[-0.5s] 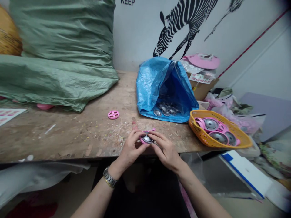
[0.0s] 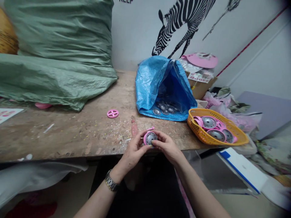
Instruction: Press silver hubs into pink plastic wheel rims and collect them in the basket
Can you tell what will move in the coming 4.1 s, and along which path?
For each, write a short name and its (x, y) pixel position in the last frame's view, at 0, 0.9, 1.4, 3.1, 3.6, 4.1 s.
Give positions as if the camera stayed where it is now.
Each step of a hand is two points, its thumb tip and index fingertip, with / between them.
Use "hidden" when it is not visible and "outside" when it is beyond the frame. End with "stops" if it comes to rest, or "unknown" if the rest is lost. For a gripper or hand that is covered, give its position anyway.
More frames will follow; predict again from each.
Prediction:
pink plastic wheel rim: (112, 113) (112, 113) (112, 113) (147, 124) (145, 121) (143, 117)
left hand: (151, 146)/(150, 131) (151, 142)/(154, 135) (152, 143)/(153, 134) (143, 128)/(143, 123) unknown
right hand: (151, 142)/(149, 133) (153, 138)/(153, 138) (153, 139)/(153, 139) (153, 118)/(152, 116) (149, 115)/(148, 115) (156, 107)/(157, 104)

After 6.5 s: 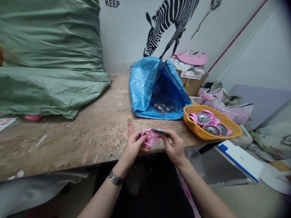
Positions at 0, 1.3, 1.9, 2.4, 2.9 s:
pink plastic wheel rim: (150, 137) (154, 143) (161, 156) (166, 162) (175, 169)
silver wheel hub: (160, 132) (156, 142) (160, 158) (165, 162) (174, 169)
left hand: (149, 135)/(148, 135) (152, 149)/(153, 134) (159, 159)/(162, 155) (168, 171)/(165, 155) (174, 174)/(170, 156)
right hand: (161, 135)/(159, 133) (157, 142)/(155, 137) (163, 158)/(160, 155) (169, 167)/(166, 160) (177, 172)/(174, 169)

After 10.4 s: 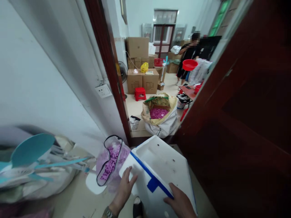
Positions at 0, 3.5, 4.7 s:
white foam box with blue tape: (161, 179) outside outside
right hand: (169, 199)/(167, 186) outside unknown

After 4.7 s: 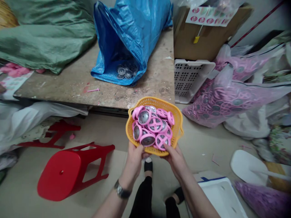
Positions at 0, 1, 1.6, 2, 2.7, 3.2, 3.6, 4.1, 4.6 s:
orange plastic basket: (154, 126) hidden (149, 129) (155, 137) (156, 136) (153, 140) (150, 140) (152, 139) (152, 134)
pile of assembled pink wheels: (153, 127) hidden (148, 130) (154, 136) (155, 137) (152, 140) (149, 139) (146, 140) (147, 136)
translucent mesh bag with black trim: hidden hidden hidden (142, 129) (146, 129) (145, 129) (143, 138) (146, 142) (149, 139)

